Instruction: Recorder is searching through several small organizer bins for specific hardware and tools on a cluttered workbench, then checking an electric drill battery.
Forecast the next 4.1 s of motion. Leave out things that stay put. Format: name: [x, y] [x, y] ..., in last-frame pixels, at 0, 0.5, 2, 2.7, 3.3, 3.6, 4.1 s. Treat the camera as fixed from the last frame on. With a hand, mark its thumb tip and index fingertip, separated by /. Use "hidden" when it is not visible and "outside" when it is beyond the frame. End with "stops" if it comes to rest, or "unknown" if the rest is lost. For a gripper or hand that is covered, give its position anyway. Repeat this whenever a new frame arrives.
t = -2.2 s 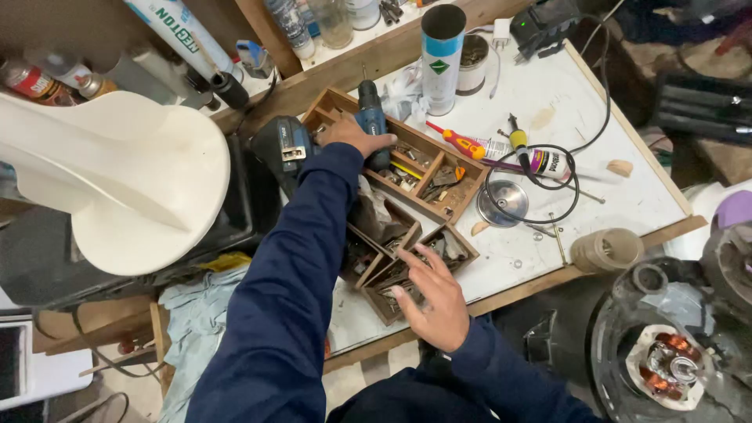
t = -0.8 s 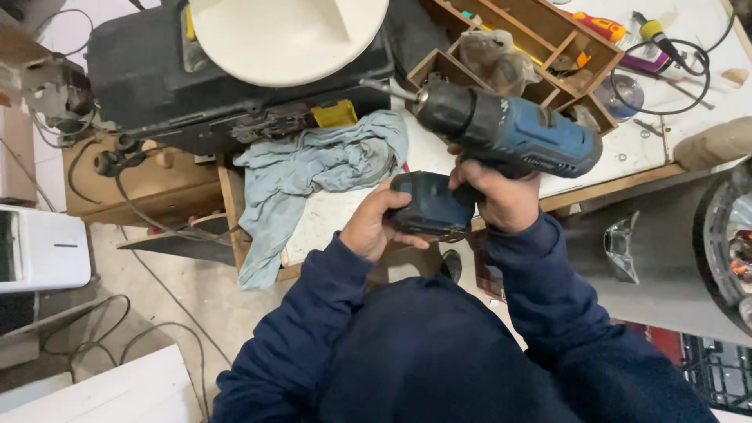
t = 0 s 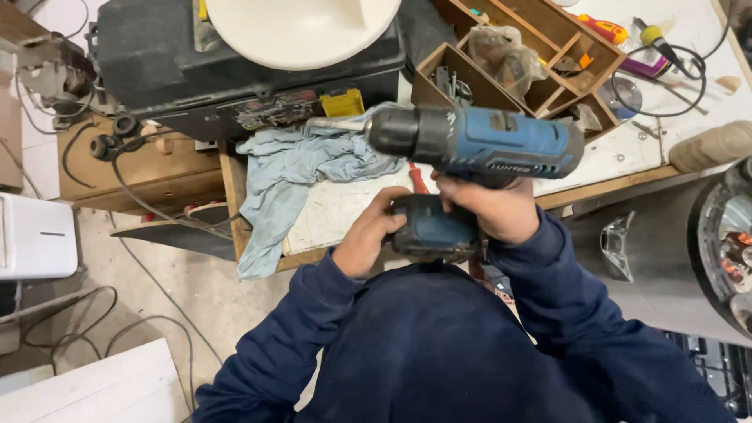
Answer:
blue cordless drill: [482, 147] [484, 113] [410, 155] [433, 191] [430, 192] [457, 190] [503, 203]
black drill battery pack: [432, 235] [417, 245] [368, 247] [378, 250] [410, 269] [416, 270] [417, 260]
left hand: [395, 218]/[407, 193] [408, 242]/[384, 205] [399, 280]/[320, 205] [357, 225]/[368, 210] [375, 245]/[390, 240] [391, 240]/[406, 229] [395, 230]/[410, 225]
right hand: [446, 185]/[449, 154] [448, 142]/[443, 133] [390, 162]/[387, 168] [392, 219]/[390, 225] [405, 225]/[406, 224] [424, 219]/[426, 212] [460, 224]/[458, 221]

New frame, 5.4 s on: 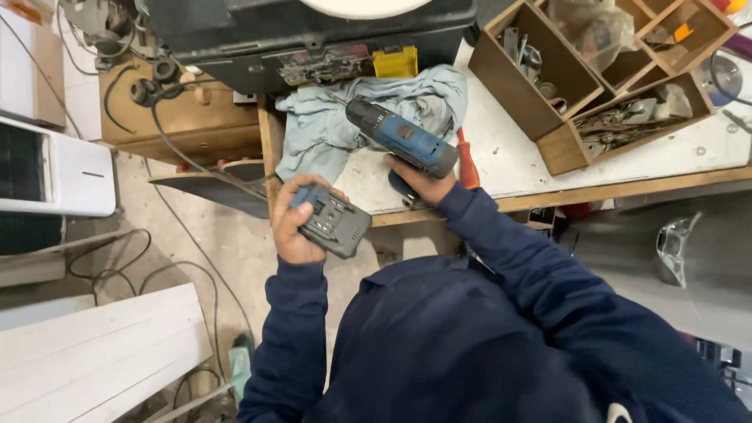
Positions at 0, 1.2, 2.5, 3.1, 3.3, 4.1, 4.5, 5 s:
blue cordless drill: [405, 141] [480, 105] hidden hidden hidden hidden hidden hidden
black drill battery pack: [333, 221] [426, 172] outside outside outside outside outside outside
left hand: [302, 209]/[311, 180] [423, 151]/[418, 121] outside outside outside outside outside outside
right hand: [392, 167]/[395, 149] [457, 148]/[478, 133] outside outside outside outside outside outside

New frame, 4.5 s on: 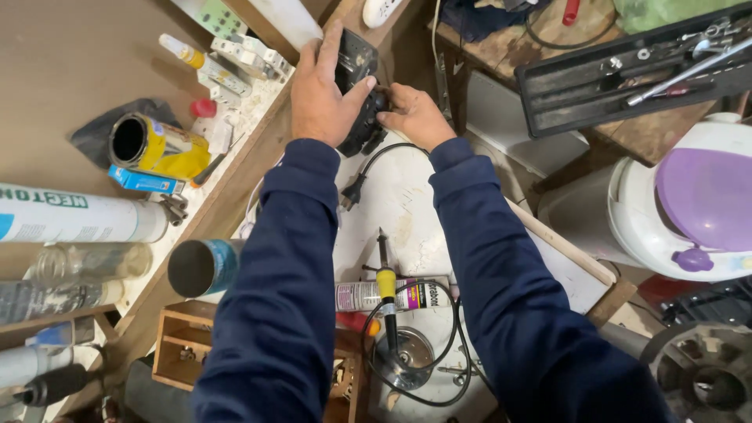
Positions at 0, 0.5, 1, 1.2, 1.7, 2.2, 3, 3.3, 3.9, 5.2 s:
black drill battery pack: [355, 65] [333, 230] [293, 369] [372, 333] [482, 267] [524, 234] [436, 349] [371, 386] outside [372, 401]
black battery charger: [364, 121] [339, 128] [339, 128] [339, 128] [339, 128] [356, 101] [341, 405] outside outside outside
left hand: [371, 86]/[339, 23] [364, 293]/[301, 224] outside [396, 420]/[297, 341] [385, 166]/[341, 114] [372, 118]/[328, 98] outside/[312, 390] outside outside outside
right hand: [379, 117]/[385, 105] [434, 93]/[446, 90] unknown

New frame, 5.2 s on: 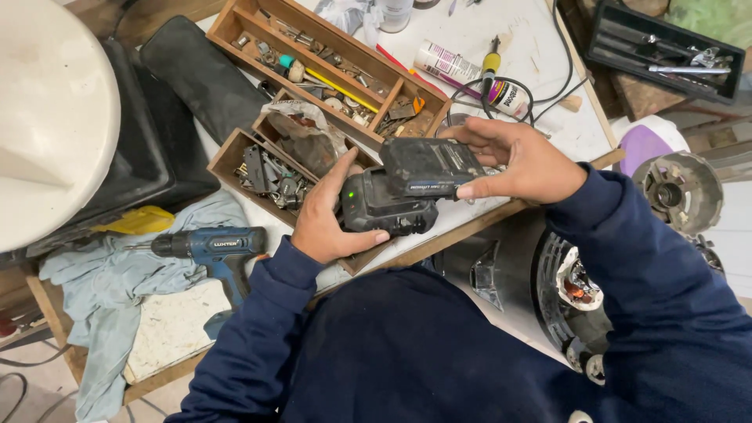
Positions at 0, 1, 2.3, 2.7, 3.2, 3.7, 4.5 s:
black drill battery pack: [430, 167] [405, 187] outside outside outside outside outside
black battery charger: [385, 204] [374, 215] outside outside outside outside outside
left hand: [384, 238]/[353, 149] [394, 241]/[355, 149] [510, 51]/[499, 12] [509, 44]/[496, 5] [506, 49]/[490, 13] [482, 64]/[476, 5] [470, 33]/outside
right hand: [467, 194]/[459, 122] [432, 220]/[420, 147] outside outside outside outside outside

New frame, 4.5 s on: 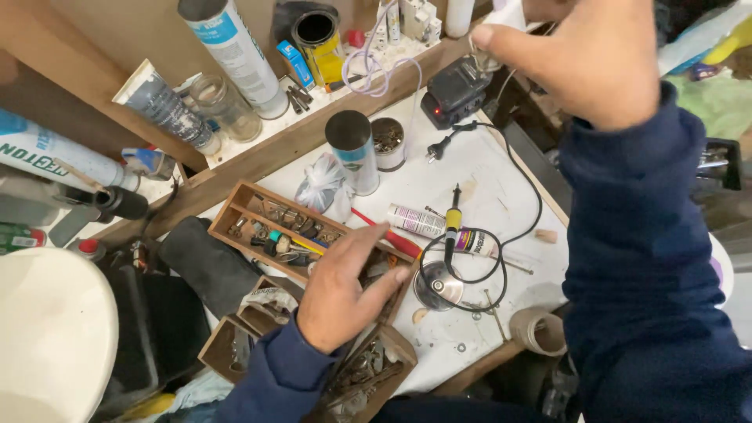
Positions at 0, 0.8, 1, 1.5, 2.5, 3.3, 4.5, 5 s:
white USB adapter with lilac cable: [503, 21] outside outside outside [243, 364] [224, 338] [389, 33] [370, 34]
left hand: [404, 281]/[386, 235] outside outside outside [233, 386]/[208, 369] [240, 323]/[241, 291] [319, 266]/[280, 204] [324, 260]/[297, 216]
right hand: [492, 54]/[516, 16] [290, 421]/[254, 386] [285, 377]/[276, 366] [251, 370]/[249, 340] [288, 327]/[259, 326] [245, 348]/[200, 318] [407, 14]/[409, 6] [382, 14]/[393, 11]

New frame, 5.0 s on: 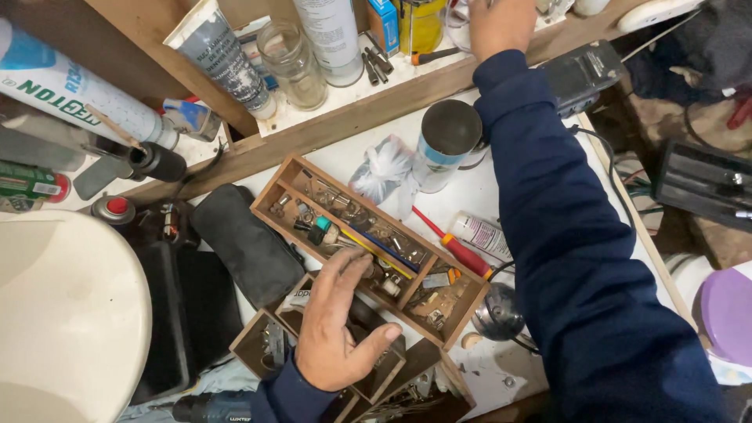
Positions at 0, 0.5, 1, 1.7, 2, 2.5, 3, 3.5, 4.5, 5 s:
open-topped white and blue can: [445, 143] [445, 143] [448, 152] [448, 158] [441, 196] [441, 196] [441, 196] [441, 196] hidden hidden
small wooden box of rusty hardware: [417, 390] [417, 390] [417, 390] [417, 390] [417, 390] [432, 399] outside outside outside outside
small wooden box of grey metal parts: [266, 347] [266, 347] [266, 347] [266, 347] [266, 347] [266, 347] [284, 420] outside stops
left hand: [398, 328]/[364, 260] [386, 318]/[360, 269] [380, 343]/[363, 301] [334, 416]/[314, 385] outside outside outside outside outside outside
right hand: outside [491, 2]/[500, 1] [431, 192]/[458, 128] [434, 212]/[453, 172] [481, 305]/[501, 273] outside/[475, 405] outside outside [495, 414]/[503, 406] [484, 419]/[498, 418]

